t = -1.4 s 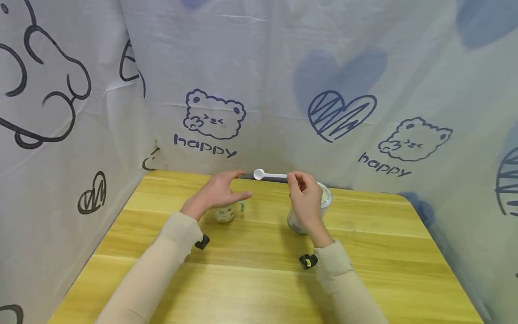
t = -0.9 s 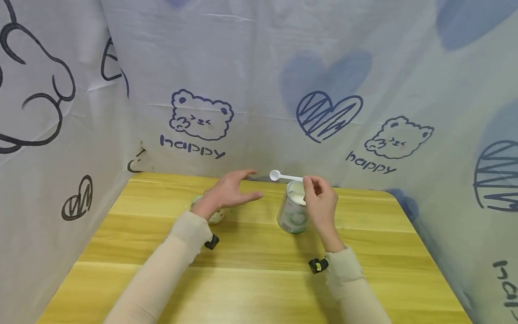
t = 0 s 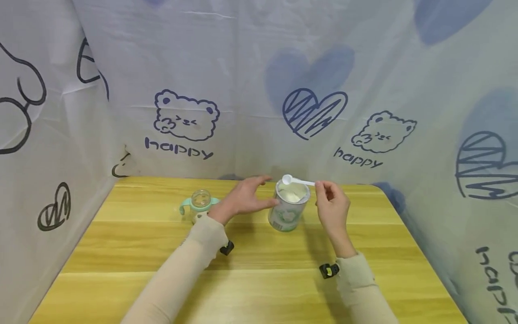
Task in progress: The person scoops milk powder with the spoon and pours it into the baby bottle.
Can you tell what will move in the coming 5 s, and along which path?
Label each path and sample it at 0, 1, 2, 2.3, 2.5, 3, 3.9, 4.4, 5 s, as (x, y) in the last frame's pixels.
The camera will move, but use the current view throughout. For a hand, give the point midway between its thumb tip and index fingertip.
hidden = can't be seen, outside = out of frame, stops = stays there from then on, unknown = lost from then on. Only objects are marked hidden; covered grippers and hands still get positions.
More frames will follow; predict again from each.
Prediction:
white plastic measuring spoon: (299, 182) (301, 188) (297, 191) (294, 190) (293, 189) (294, 192) stops
left hand: (273, 187) (281, 188) stops
right hand: (313, 183) (314, 188) (302, 190) (301, 191) (301, 192) (299, 193) (299, 193) (299, 194) (304, 191)

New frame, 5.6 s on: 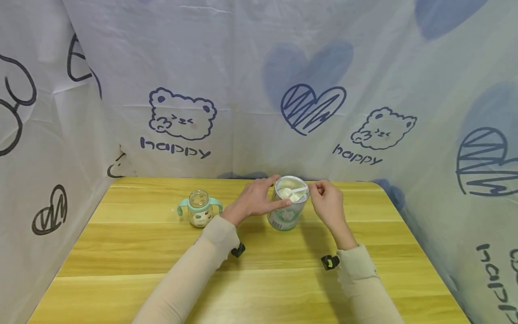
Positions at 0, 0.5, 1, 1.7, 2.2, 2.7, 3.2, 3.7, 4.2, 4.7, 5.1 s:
white plastic measuring spoon: (296, 190) (297, 190) (299, 188) (300, 185) (291, 178) (263, 175) (244, 178) (229, 181) (219, 182) (214, 186) (212, 187)
left hand: (282, 187) (283, 187) (282, 188) (278, 186) (265, 183) (241, 180) (219, 183) (207, 187) (201, 192) (198, 198) (199, 199)
right hand: (308, 186) (310, 187) (313, 185) (315, 184) (306, 178) (279, 173) (260, 175) (245, 176) (236, 176) (229, 180) (227, 182)

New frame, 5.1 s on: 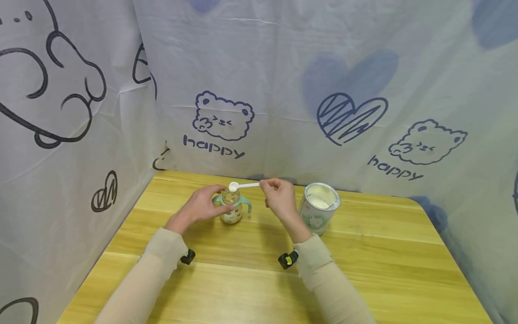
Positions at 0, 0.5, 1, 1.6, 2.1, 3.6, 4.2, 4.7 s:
white plastic measuring spoon: (244, 185) (242, 187) (242, 188) (241, 192) (240, 193) (239, 195) (246, 189) (254, 182)
right hand: (259, 182) (256, 184) (252, 185) (250, 191) (249, 195) (250, 199) (260, 186) (271, 182)

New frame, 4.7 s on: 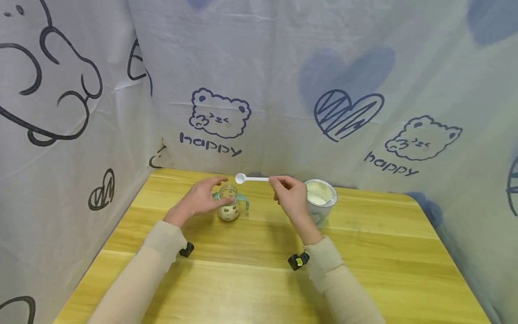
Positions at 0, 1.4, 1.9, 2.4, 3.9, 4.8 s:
white plastic measuring spoon: (252, 179) (310, 179) (323, 183) (328, 188) (317, 197) (318, 200)
left hand: (231, 187) (285, 181) (302, 186) (308, 190) stops
right hand: (268, 179) (325, 182) (338, 186) (343, 193) (316, 197) (317, 200)

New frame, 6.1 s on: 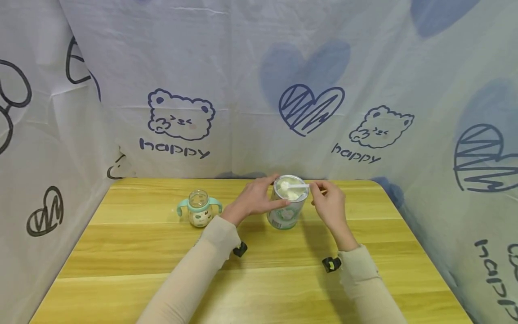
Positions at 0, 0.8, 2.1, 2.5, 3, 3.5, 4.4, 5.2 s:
white plastic measuring spoon: (295, 186) (297, 186) (278, 178) (258, 178) (237, 179) (223, 181) (212, 186) (208, 190)
right hand: (307, 184) (311, 185) (293, 179) (274, 178) (253, 177) (239, 180) (226, 183) (222, 187)

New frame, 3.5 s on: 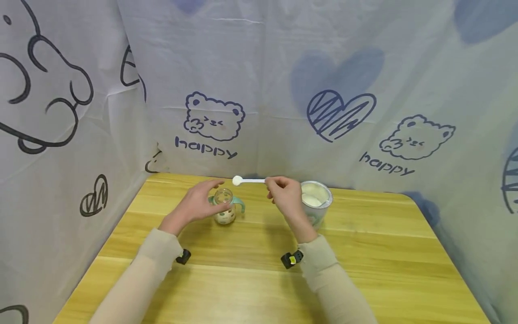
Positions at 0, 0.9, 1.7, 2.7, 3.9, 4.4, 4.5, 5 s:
white plastic measuring spoon: (248, 181) (238, 185) (233, 189) (231, 194) (231, 196) (229, 199) (228, 199) (234, 190)
right hand: (264, 181) (251, 183) (247, 186) (240, 197) (240, 199) (238, 204) (238, 205) (245, 193)

